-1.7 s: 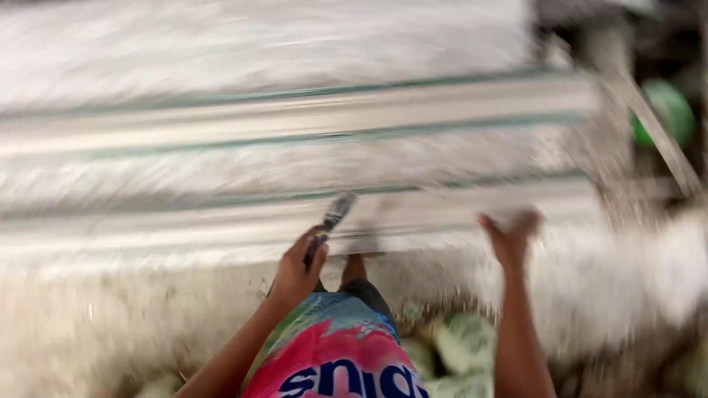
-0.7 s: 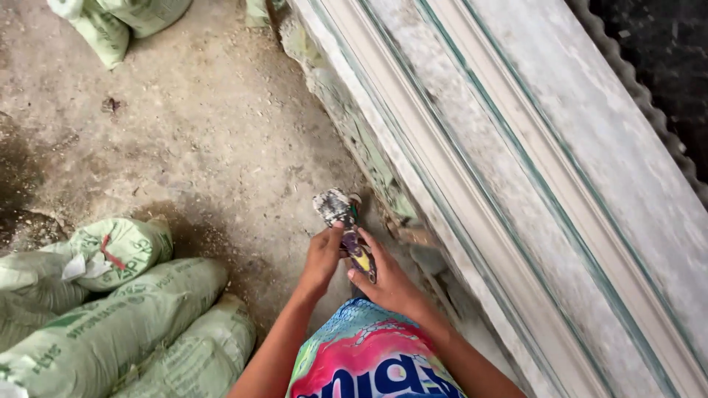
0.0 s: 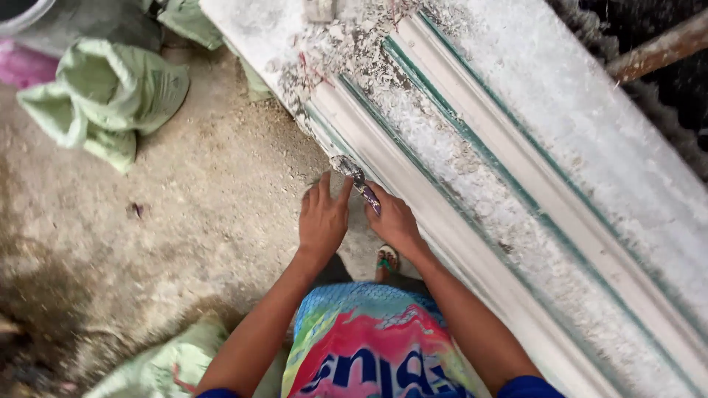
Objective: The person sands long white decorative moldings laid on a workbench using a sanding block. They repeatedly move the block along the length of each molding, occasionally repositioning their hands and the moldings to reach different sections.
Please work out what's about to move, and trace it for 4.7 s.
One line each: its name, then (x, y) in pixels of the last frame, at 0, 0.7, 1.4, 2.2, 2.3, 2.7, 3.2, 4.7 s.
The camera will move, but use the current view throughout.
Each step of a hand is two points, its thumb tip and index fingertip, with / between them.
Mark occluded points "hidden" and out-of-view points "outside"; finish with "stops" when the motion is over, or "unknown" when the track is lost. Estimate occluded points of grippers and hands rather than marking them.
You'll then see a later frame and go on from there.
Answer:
plaster-crusted scraper with purple handle: (357, 181) (323, 133) (290, 101) (293, 76) (308, 87) (312, 98) (337, 126) (374, 177)
left hand: (344, 199)/(350, 176) (313, 135)/(319, 134) (274, 98)/(284, 77) (274, 68)/(290, 77) (292, 83)/(310, 93) (293, 91)/(304, 97) (322, 120)/(340, 129) (360, 173)/(369, 172)
right hand: (368, 202)/(366, 180) (325, 150)/(332, 136) (283, 112)/(296, 106) (370, 268)/(382, 258) (373, 276)/(382, 267) (369, 269)/(380, 265) (381, 232)/(381, 229) (455, 317)/(443, 300)

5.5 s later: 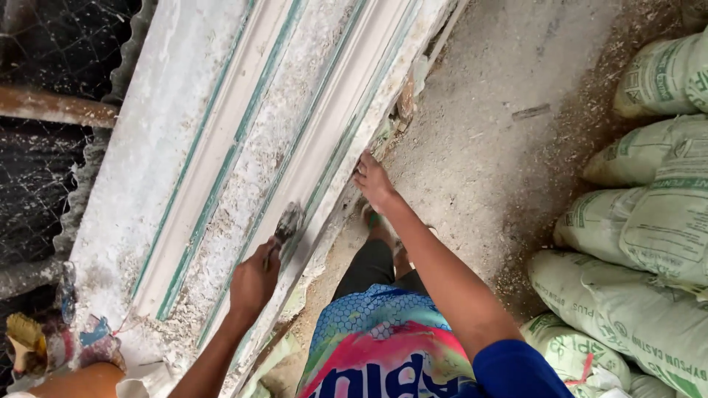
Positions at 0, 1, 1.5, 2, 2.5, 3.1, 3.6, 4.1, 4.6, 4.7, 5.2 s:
plaster-crusted scraper with purple handle: (281, 233) (357, 77) outside outside outside outside outside outside outside outside outside
left hand: (284, 249)/(281, 236) (354, 91)/(350, 86) outside outside outside outside outside outside outside outside outside
right hand: (369, 147)/(363, 153) outside outside outside outside outside outside outside outside outside outside

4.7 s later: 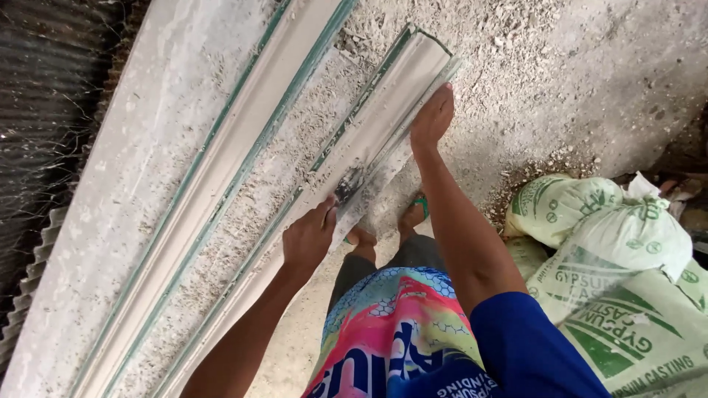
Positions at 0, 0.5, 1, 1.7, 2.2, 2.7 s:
plaster-crusted scraper with purple handle: (342, 192) (348, 177) (349, 180) (377, 152) (432, 80) (444, 63)
left hand: (332, 215)/(330, 203) (339, 195)/(335, 184) (340, 201)/(339, 186) (365, 177)/(365, 159) (429, 102)/(420, 93) (453, 94)/(438, 76)
right hand: (448, 87)/(434, 88) (450, 85)/(430, 84) (451, 91)/(430, 87) (454, 96)/(436, 88) (458, 89)/(438, 84) (458, 73)/(446, 69)

